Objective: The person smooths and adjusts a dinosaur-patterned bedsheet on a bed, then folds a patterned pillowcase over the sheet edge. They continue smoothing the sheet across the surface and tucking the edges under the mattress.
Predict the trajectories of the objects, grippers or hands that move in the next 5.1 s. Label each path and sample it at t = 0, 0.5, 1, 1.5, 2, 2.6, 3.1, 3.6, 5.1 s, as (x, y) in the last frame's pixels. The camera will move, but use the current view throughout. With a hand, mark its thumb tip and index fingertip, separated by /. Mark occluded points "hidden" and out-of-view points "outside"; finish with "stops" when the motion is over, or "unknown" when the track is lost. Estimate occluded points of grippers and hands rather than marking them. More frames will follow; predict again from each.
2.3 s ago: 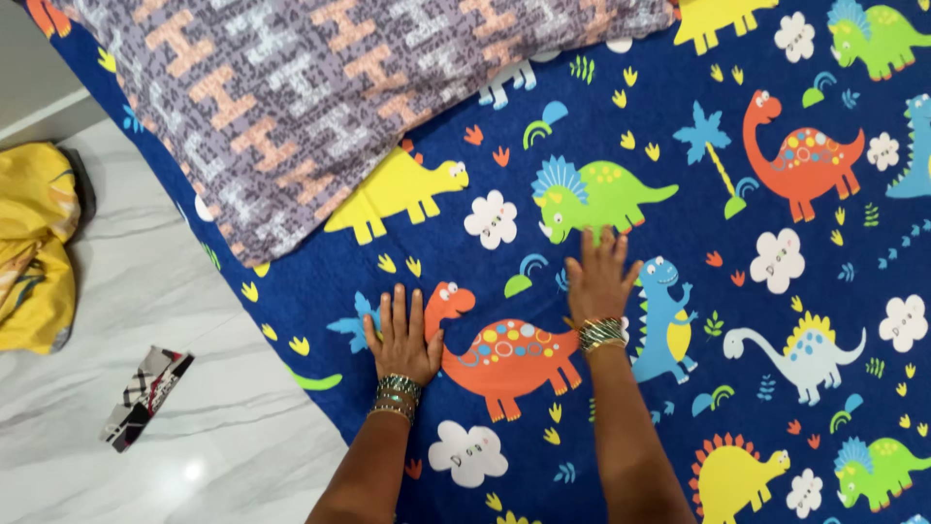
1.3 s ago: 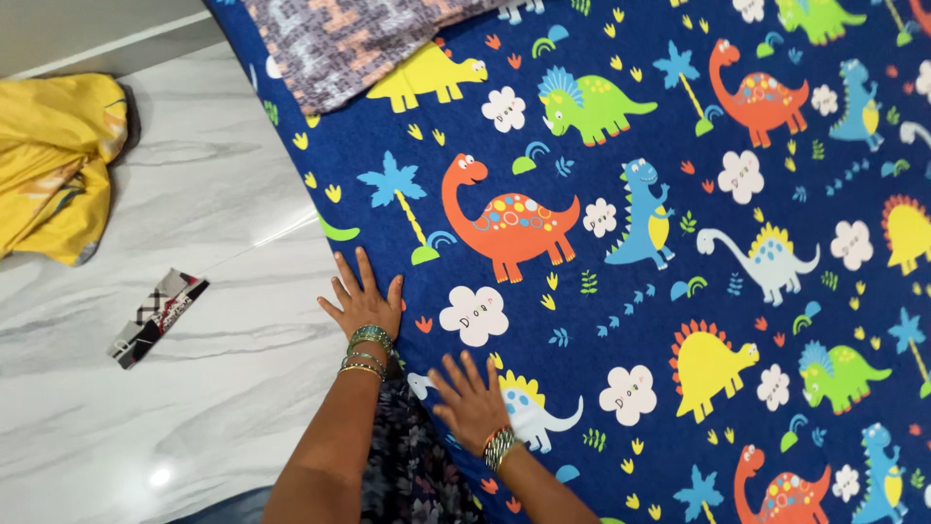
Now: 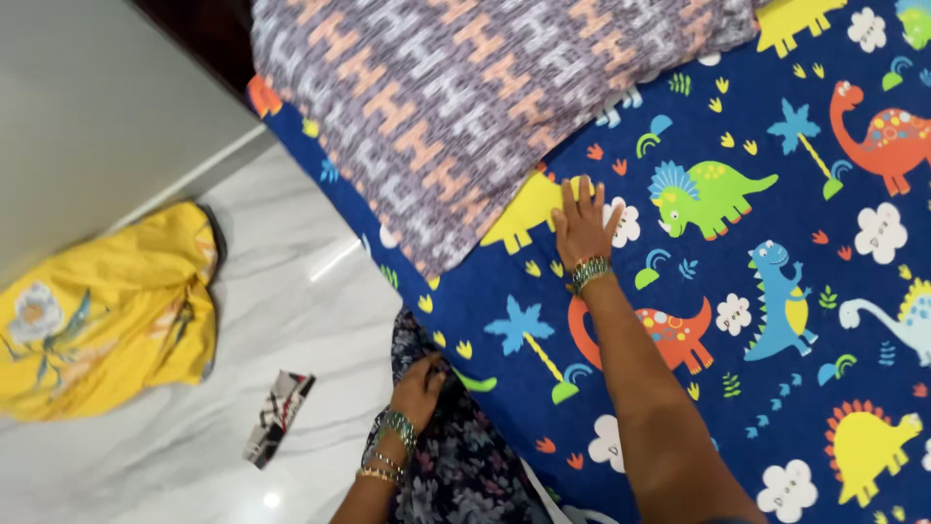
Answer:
purple pillow with H pattern: (458, 65) (458, 65) (458, 65) (466, 68) (456, 74) (451, 73) (460, 49) (474, 49) (486, 28)
left hand: (440, 375)/(435, 356) (370, 270)/(367, 259) (472, 126)/(458, 79) (433, 126)/(436, 98) (372, 209)/(391, 203) (344, 200)/(326, 177) (503, 56)/(502, 2) (501, 88)/(496, 35) (490, 103)/(483, 59)
right hand: (555, 212)/(566, 180) (432, 268)/(421, 239) (453, 269)/(443, 248) (508, 149)/(521, 152) (479, 170)/(465, 161) (452, 184)/(427, 177) (613, 148)/(592, 142) (656, 62)/(624, 46) (688, 15)/(660, 11)

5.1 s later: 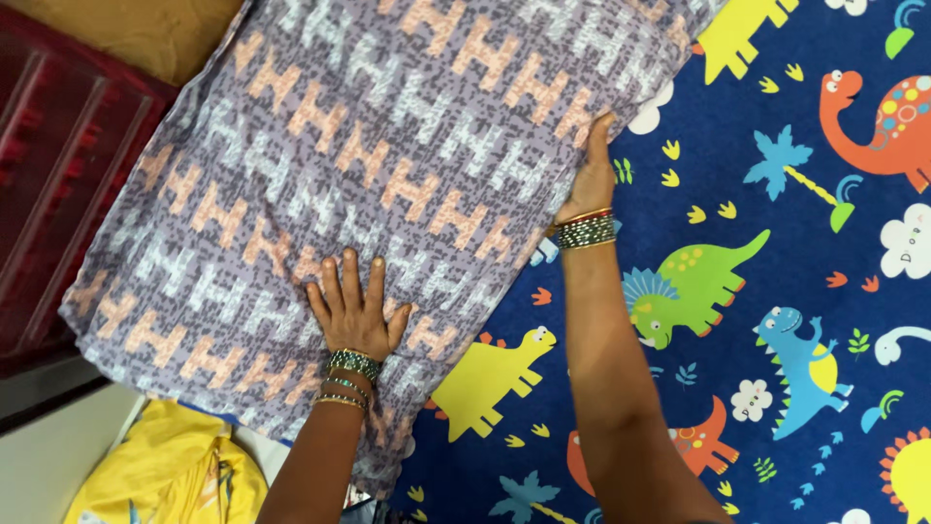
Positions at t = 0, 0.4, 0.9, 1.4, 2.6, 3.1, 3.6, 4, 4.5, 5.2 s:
purple pillow with H pattern: (371, 189) (367, 202) (362, 215) (368, 228) (356, 311) (356, 311) (356, 311) (356, 311) (356, 311) hidden
left hand: (406, 301)/(377, 261) (409, 303)/(382, 259) (400, 318)/(363, 268) (155, 330)/(113, 308) (476, 516)/(477, 469) outside/(457, 516) outside outside outside outside
right hand: (607, 122)/(571, 107) (516, 168)/(548, 125) (484, 247)/(507, 201) (509, 388)/(526, 352) (512, 401)/(532, 367) outside outside outside outside outside

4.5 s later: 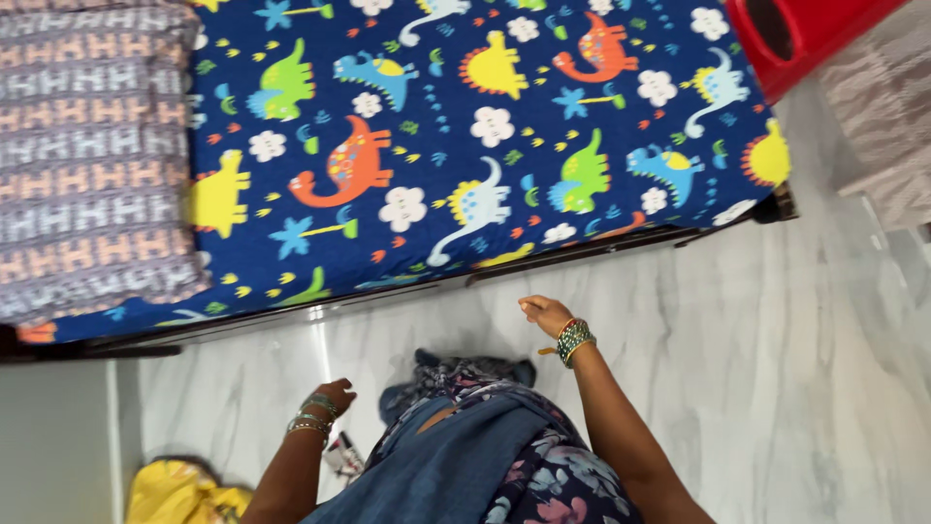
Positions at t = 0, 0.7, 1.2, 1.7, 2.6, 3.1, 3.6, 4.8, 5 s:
left hand: (361, 392)/(354, 383) (517, 324)/(510, 314) (546, 231)/(533, 228) (622, 199)/(606, 197) (715, 266)/(696, 266) (778, 354)/(756, 362) (793, 218)/(772, 220) (784, 139)/(753, 146) (764, 108)/(742, 118)
right hand: (521, 306)/(519, 302) (638, 254)/(630, 253) (689, 181)/(682, 184) (705, 169)/(699, 164) (749, 194)/(727, 175) (789, 191)/(769, 174) (821, 154)/(800, 136) (837, 14)/(818, 6) outside

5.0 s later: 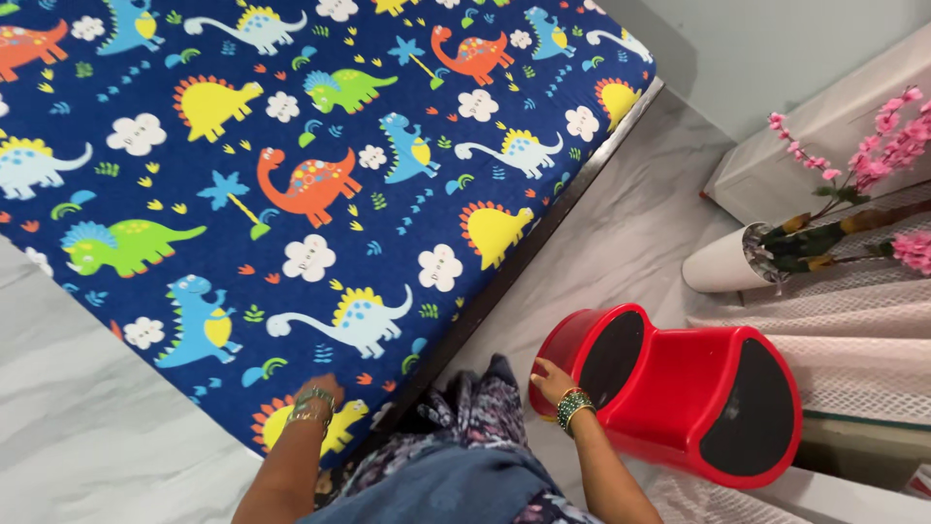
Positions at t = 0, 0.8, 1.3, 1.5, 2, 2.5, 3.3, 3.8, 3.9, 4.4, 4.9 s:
left hand: (345, 390)/(333, 377) (480, 307)/(467, 299) (504, 230)/(488, 222) (520, 212)/(508, 204) (557, 200)/(537, 198) (561, 172)/(538, 164) (575, 102)/(553, 94) (499, 63)/(479, 68) (495, 61)/(476, 66) (495, 61)/(475, 61) (491, 66)/(471, 70)
right hand: (526, 374)/(534, 353) (632, 279)/(632, 267) (660, 198)/(656, 195) (652, 177)/(648, 168) (669, 117)/(659, 116) (599, 115)/(585, 106) (555, 88)/(543, 70) (578, 24)/(584, 5) (536, 61)/(528, 55) (544, 11)/outside (461, 53)/(446, 37)

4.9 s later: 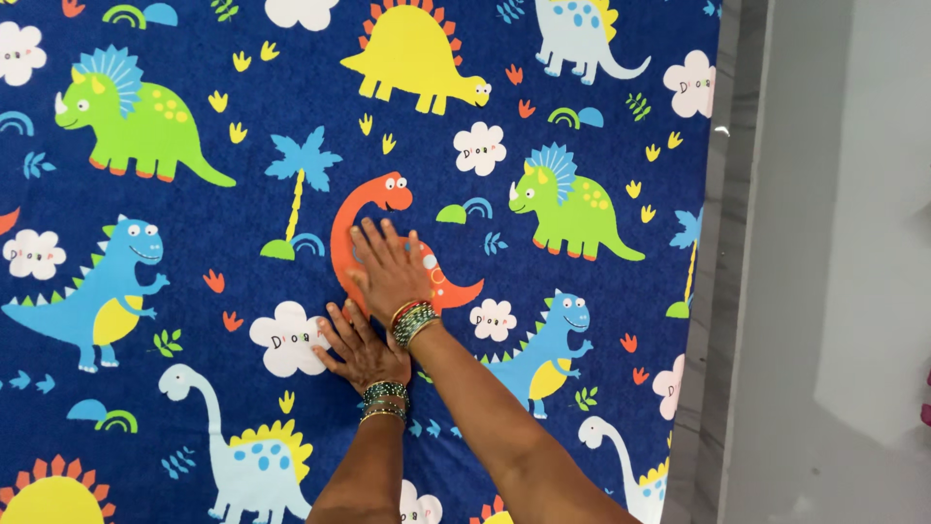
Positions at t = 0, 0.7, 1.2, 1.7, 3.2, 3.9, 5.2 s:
left hand: (392, 322)/(347, 301) (391, 325)/(349, 303) (392, 327)/(349, 305) (393, 323)/(350, 302) (619, 495)/(604, 448) (595, 478)/(584, 435) (720, 317)/(686, 278)
right hand: (354, 268)/(361, 225) (386, 204)/(392, 158) (549, 129)/(574, 95) (492, 272)/(509, 252) (636, 426)/(670, 409) (733, 487)/(734, 460) (780, 343)/(768, 337)

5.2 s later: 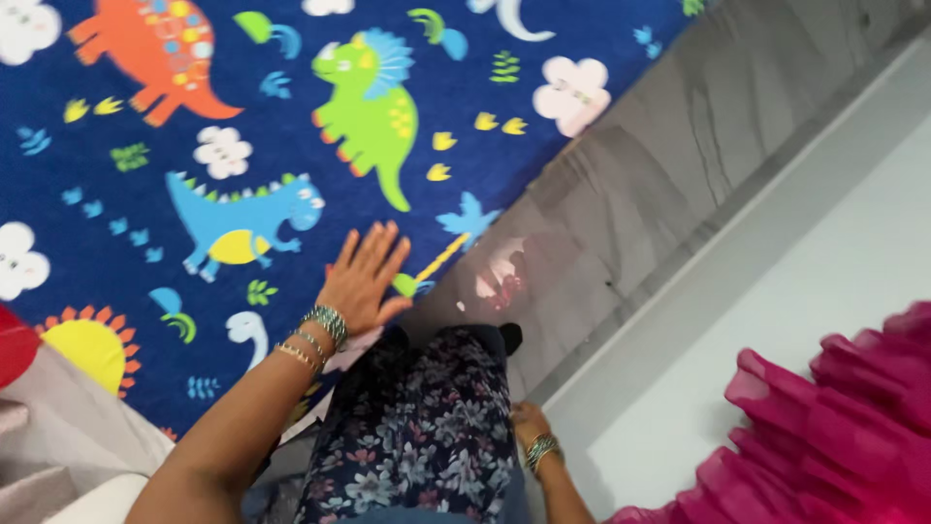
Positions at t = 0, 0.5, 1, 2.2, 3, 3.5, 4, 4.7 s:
left hand: (410, 301)/(404, 240) (478, 122)/(452, 73) (471, 134)/(446, 84) (471, 139)/(444, 95) outside outside outside outside
right hand: (509, 406)/(510, 398) (621, 382)/(625, 370) (535, 79)/(551, 33) outside outside outside outside outside

